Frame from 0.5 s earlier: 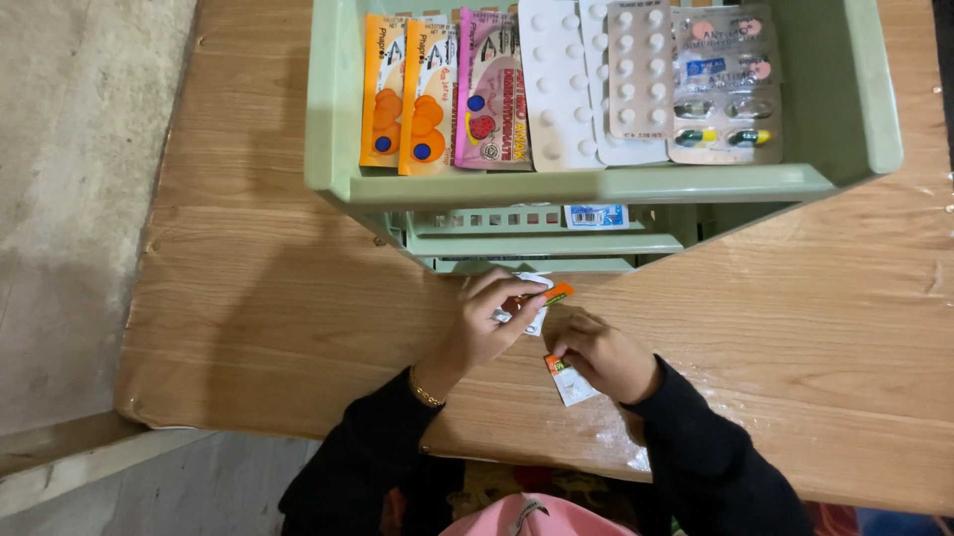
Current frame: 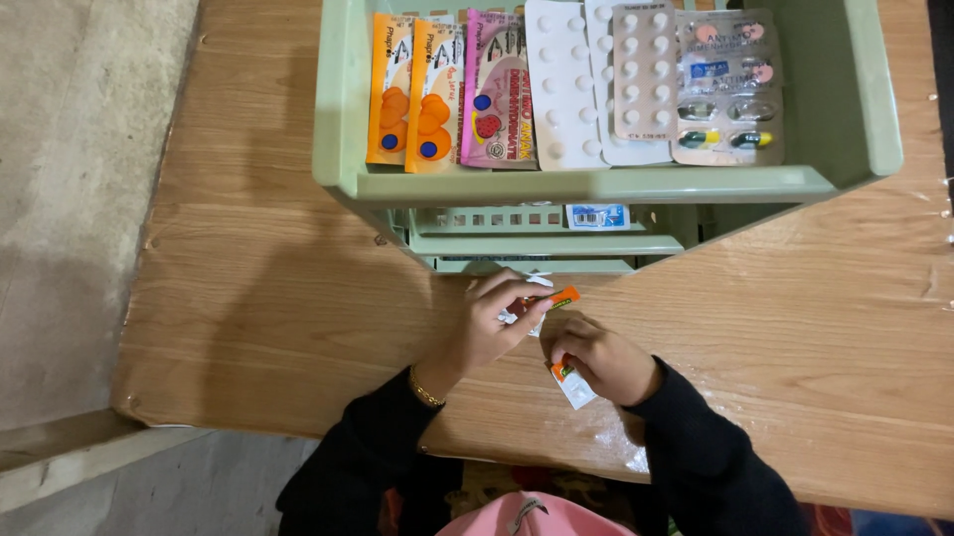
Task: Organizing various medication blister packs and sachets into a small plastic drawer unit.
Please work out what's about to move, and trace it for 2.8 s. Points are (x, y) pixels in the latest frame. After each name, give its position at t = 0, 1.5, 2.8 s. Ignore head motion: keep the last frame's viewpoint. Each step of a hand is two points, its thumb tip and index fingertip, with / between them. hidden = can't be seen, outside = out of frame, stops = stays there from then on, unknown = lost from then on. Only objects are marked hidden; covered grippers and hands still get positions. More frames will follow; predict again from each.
small orange medicine packet: (558, 299) (564, 343) (550, 340)
small orange and white medicine packet: (572, 383) (574, 369) (600, 320)
silver foil pill strip: (529, 304) (519, 291) (508, 329)
left hand: (548, 305)/(546, 290) (558, 350)/(565, 326) (499, 383)/(548, 305)
right hand: (562, 363)/(558, 365) (593, 360)/(582, 359) (586, 320)/(585, 304)

